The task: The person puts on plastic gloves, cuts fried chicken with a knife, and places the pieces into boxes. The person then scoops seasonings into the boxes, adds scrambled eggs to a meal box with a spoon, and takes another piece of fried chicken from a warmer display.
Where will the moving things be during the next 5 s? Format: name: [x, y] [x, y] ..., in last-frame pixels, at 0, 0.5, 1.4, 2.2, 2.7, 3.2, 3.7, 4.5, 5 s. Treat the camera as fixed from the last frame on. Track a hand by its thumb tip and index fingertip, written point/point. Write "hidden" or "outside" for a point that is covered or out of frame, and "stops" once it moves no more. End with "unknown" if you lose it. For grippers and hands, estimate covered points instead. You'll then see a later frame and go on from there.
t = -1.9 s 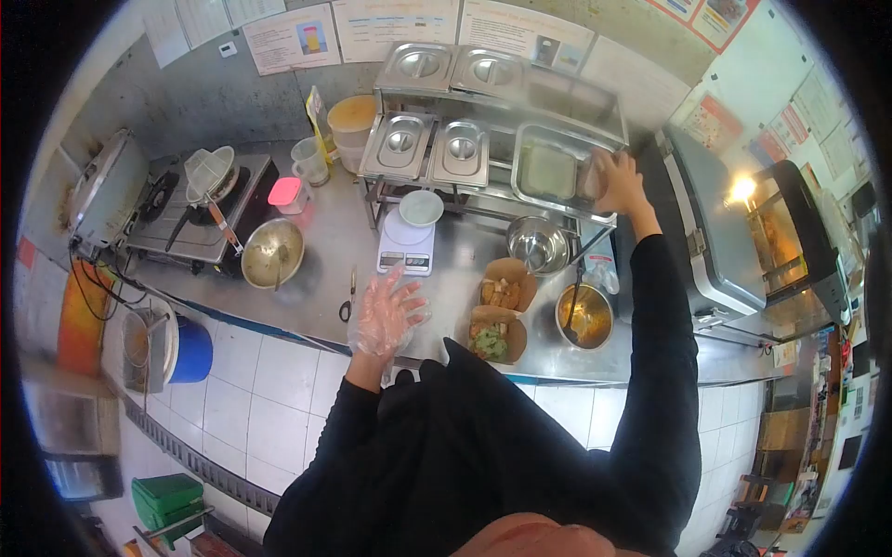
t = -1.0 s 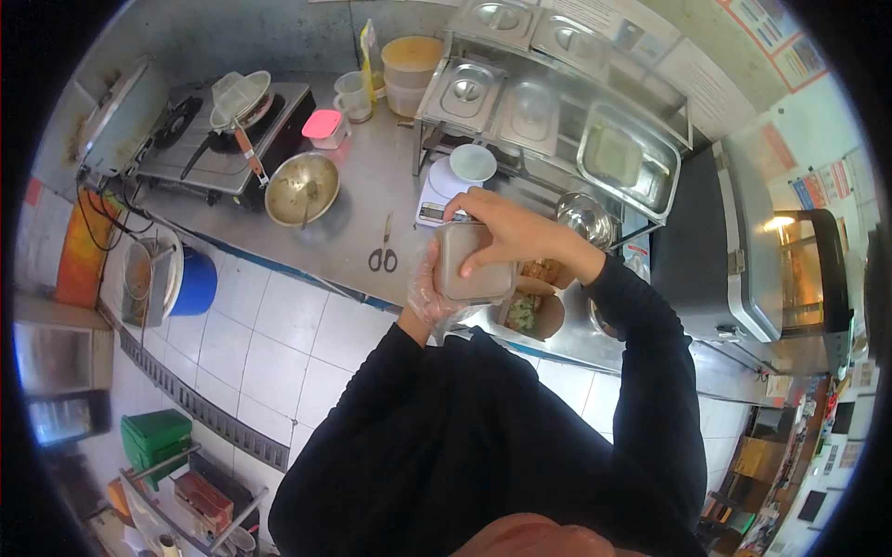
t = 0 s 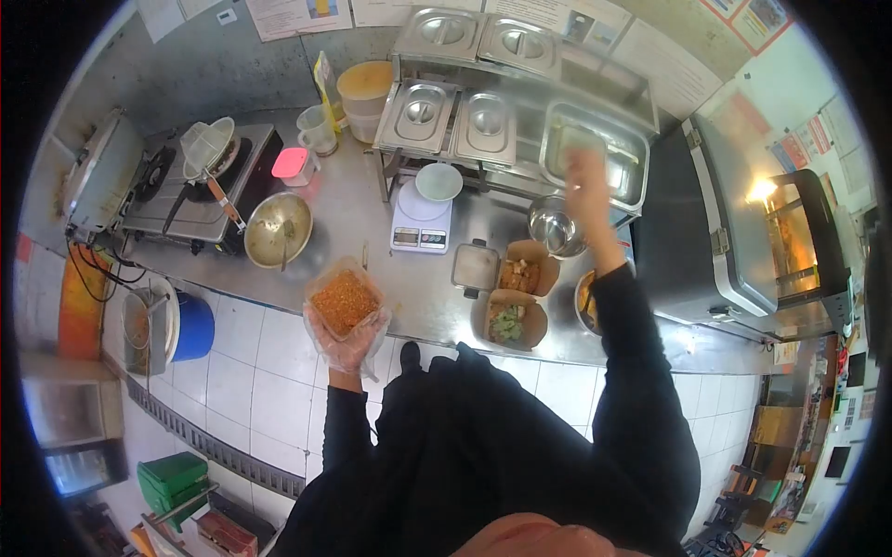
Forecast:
clear plastic container of orange seasoning: [344, 301] [417, 318] [448, 289] [464, 272] [445, 270] [469, 278] [470, 282] [444, 273] [439, 276]
white-handled tongs: hidden [603, 113] [525, 271] [568, 263] [559, 294] [574, 270] [536, 272] [569, 273] [557, 294]
left hand: [308, 307]/[342, 280] [447, 331]/[407, 297] [412, 281]/[448, 259] [423, 260]/[471, 254] [405, 262]/[450, 253] [432, 266]/[471, 260] [443, 269]/[475, 257] [401, 264]/[446, 256] [396, 267]/[438, 255]
right hand: [571, 170]/[565, 154] [634, 137]/[633, 133] [494, 281]/[493, 281] [560, 257]/[554, 256] [554, 288]/[552, 276] [544, 266]/[547, 263] [512, 277]/[510, 277] [559, 271]/[559, 268] [556, 292]/[552, 281]

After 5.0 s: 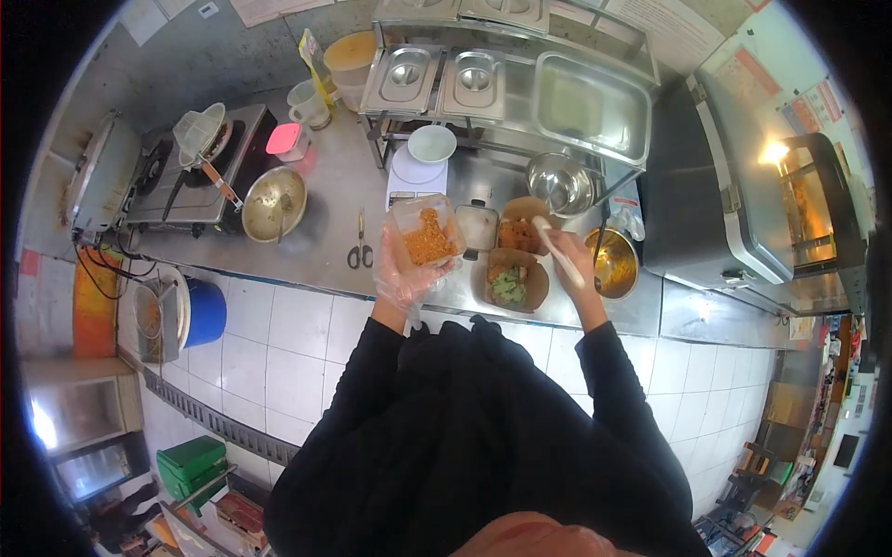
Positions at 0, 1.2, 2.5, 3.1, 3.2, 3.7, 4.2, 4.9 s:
clear plastic container of orange seasoning: [426, 234] [356, 275] [376, 262] [392, 265] [399, 262] [535, 185] [612, 121] [623, 127]
translucent container lid: [477, 227] [460, 232] [355, 264] [385, 262] [392, 259] [543, 182] [616, 118] [623, 124]
left hand: [380, 227]/[425, 213] [310, 289]/[349, 258] [329, 264]/[370, 241] [345, 264]/[387, 241] [347, 260]/[389, 236] [420, 221]/[478, 224] [341, 261]/[384, 242] [452, 207]/[434, 190]
right hand: [554, 249]/[550, 237] [455, 242]/[452, 203] [373, 298]/[313, 242] [389, 306]/[328, 242] [402, 303]/[335, 233] [551, 234]/[535, 129] [624, 158]/[611, 85] [479, 260]/[477, 253]

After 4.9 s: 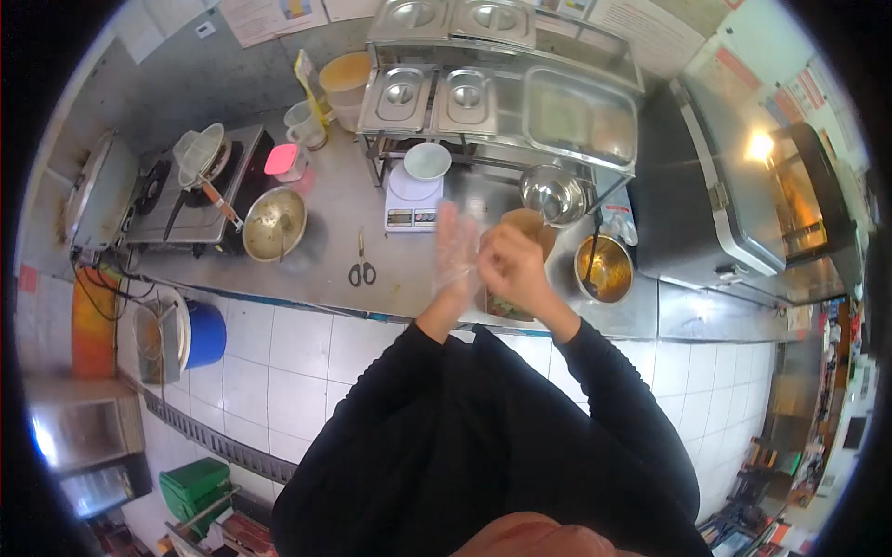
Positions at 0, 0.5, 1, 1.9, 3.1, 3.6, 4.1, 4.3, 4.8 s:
brown paper box of orange chicken: [530, 230] [530, 230] [535, 232] [671, 418] [751, 386] [779, 383] [790, 405] [797, 404] [817, 344]
brown paper box with green topping: [507, 304] [507, 304] [507, 304] [505, 285] [706, 316] [768, 328] [815, 340] [820, 343] [816, 318]
left hand: [450, 221]/[433, 205] [369, 247]/[378, 241] [449, 298]/[450, 298] [530, 319]/[523, 316] [706, 341]/[699, 326] [771, 341]/[771, 335] [816, 347]/[815, 346] [820, 352]/[819, 350] [819, 325]/[817, 325]
right hand: [480, 269]/[478, 263] [548, 255]/[562, 246] [551, 250]/[556, 255] [671, 430]/[670, 425] [751, 398]/[750, 394] [779, 393]/[777, 392] [786, 414]/[784, 414] [794, 414]/[791, 413] [817, 348]/[814, 349]

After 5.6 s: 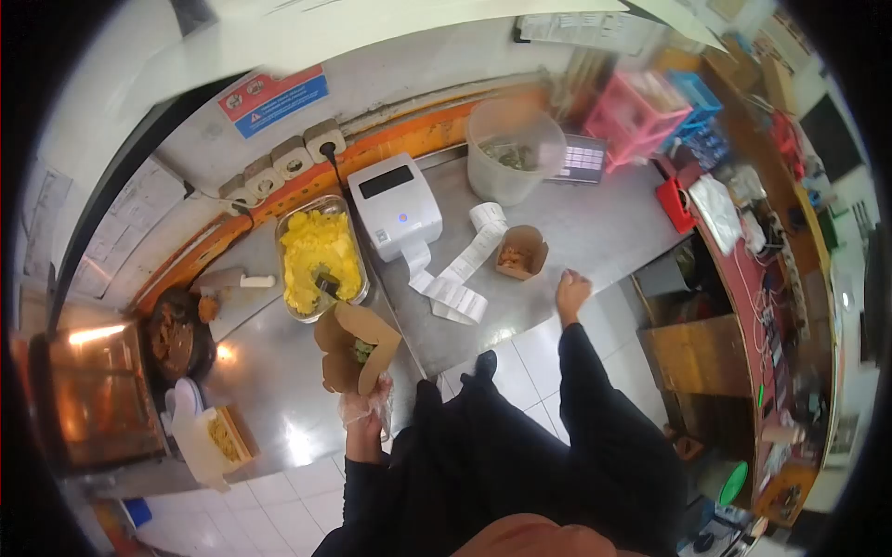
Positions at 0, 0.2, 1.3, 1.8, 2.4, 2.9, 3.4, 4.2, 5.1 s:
brown paper box with green topping: [357, 348] [352, 356] [234, 445] [271, 351] [524, 256] [590, 252] [585, 253] [566, 252] [569, 238]
left hand: [353, 368]/[359, 359] [353, 376]/[357, 368] [233, 460]/[235, 456] [261, 392]/[225, 385] [362, 364]/[327, 342] [436, 341]/[394, 329] [436, 344]/[395, 338] [435, 359]/[394, 360] [367, 427]/[343, 426]
right hand: [560, 275]/[569, 269] [570, 281]/[579, 260] [162, 417]/[164, 399] [267, 363]/[260, 339] [537, 266]/[528, 260] [609, 256]/[596, 251] [602, 257]/[587, 251] [591, 251]/[573, 249] [583, 244]/[581, 242]

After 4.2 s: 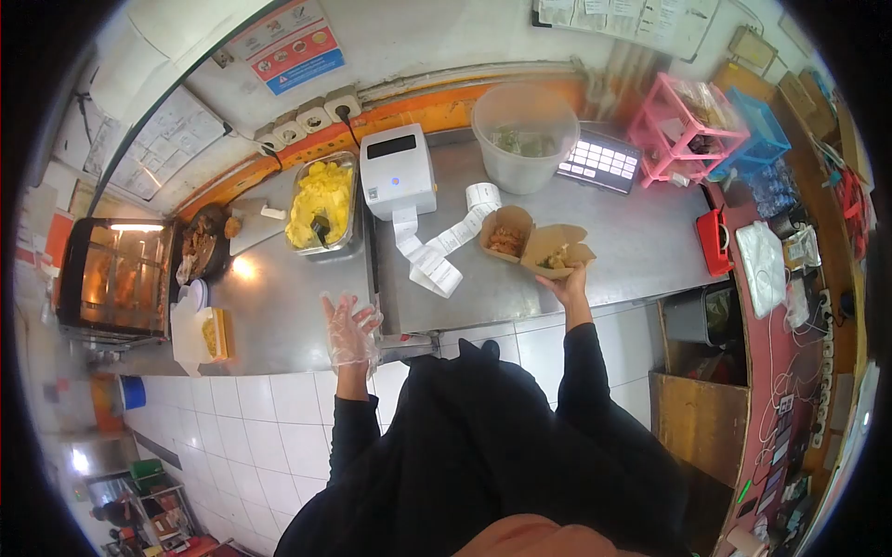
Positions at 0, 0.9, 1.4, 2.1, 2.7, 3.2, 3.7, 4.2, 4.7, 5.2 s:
meal box of noodles: [212, 336] [212, 336] [212, 336] [212, 336] [207, 339] [212, 340] [175, 348] [175, 348] [175, 348] [215, 335]
left hand: [343, 301]/[325, 297] [285, 344]/[279, 342] [216, 470]/[224, 474] [143, 400]/[148, 400] [122, 367]/[123, 362] [118, 352]/[119, 343] [118, 356]/[120, 350] [115, 350]/[116, 345] stops
right hand: [577, 256]/[561, 249] [570, 246]/[573, 244] [298, 398]/[293, 379] [188, 323]/[184, 315] [199, 315]/[202, 312] [203, 316]/[207, 314] [145, 336]/[138, 329] [173, 387]/[177, 388] [192, 381]/[198, 381] [217, 346]/[227, 340]

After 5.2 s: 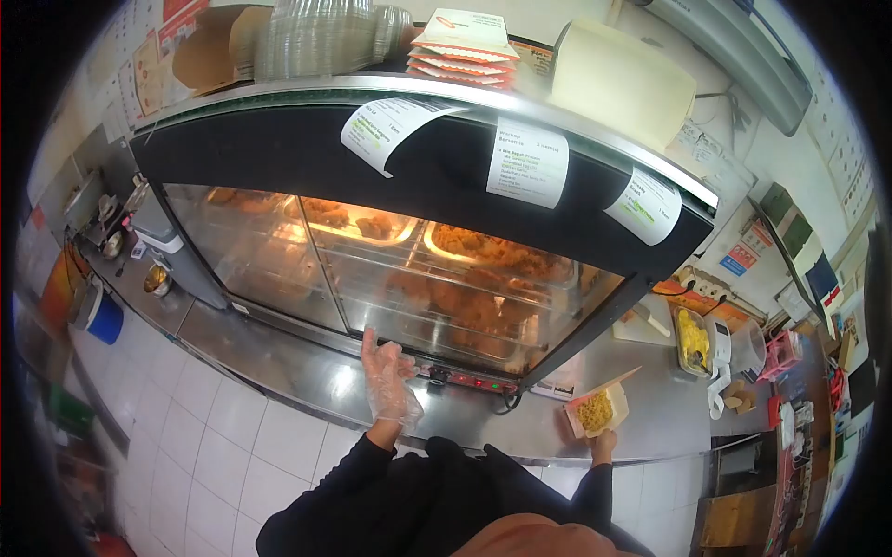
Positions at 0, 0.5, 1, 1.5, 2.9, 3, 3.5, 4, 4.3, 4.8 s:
meal box of noodles: [596, 411] [604, 427] [621, 423] [633, 398] stops
black serving spoon: [697, 359] [697, 359] [697, 359] [697, 359] [696, 350] [697, 351] [698, 361] [698, 361] [701, 355] [714, 347]
left hand: [395, 353]/[370, 331] [414, 372]/[392, 348] [544, 412]/[518, 387] [615, 405]/[589, 388] [711, 370]/[707, 369] [711, 366]/[708, 365] [708, 366]/[709, 363] [710, 364]/[710, 361] [708, 365]/[707, 364] [713, 383]/[709, 384]
right hand: [604, 424]/[605, 420] [609, 442]/[607, 440] [628, 436]/[621, 428] [664, 410]/[671, 414] [702, 357]/[700, 345] [705, 355]/[701, 346] [708, 364]/[703, 361] [707, 355]/[711, 360] [710, 352]/[714, 357] [725, 344]/[727, 350]

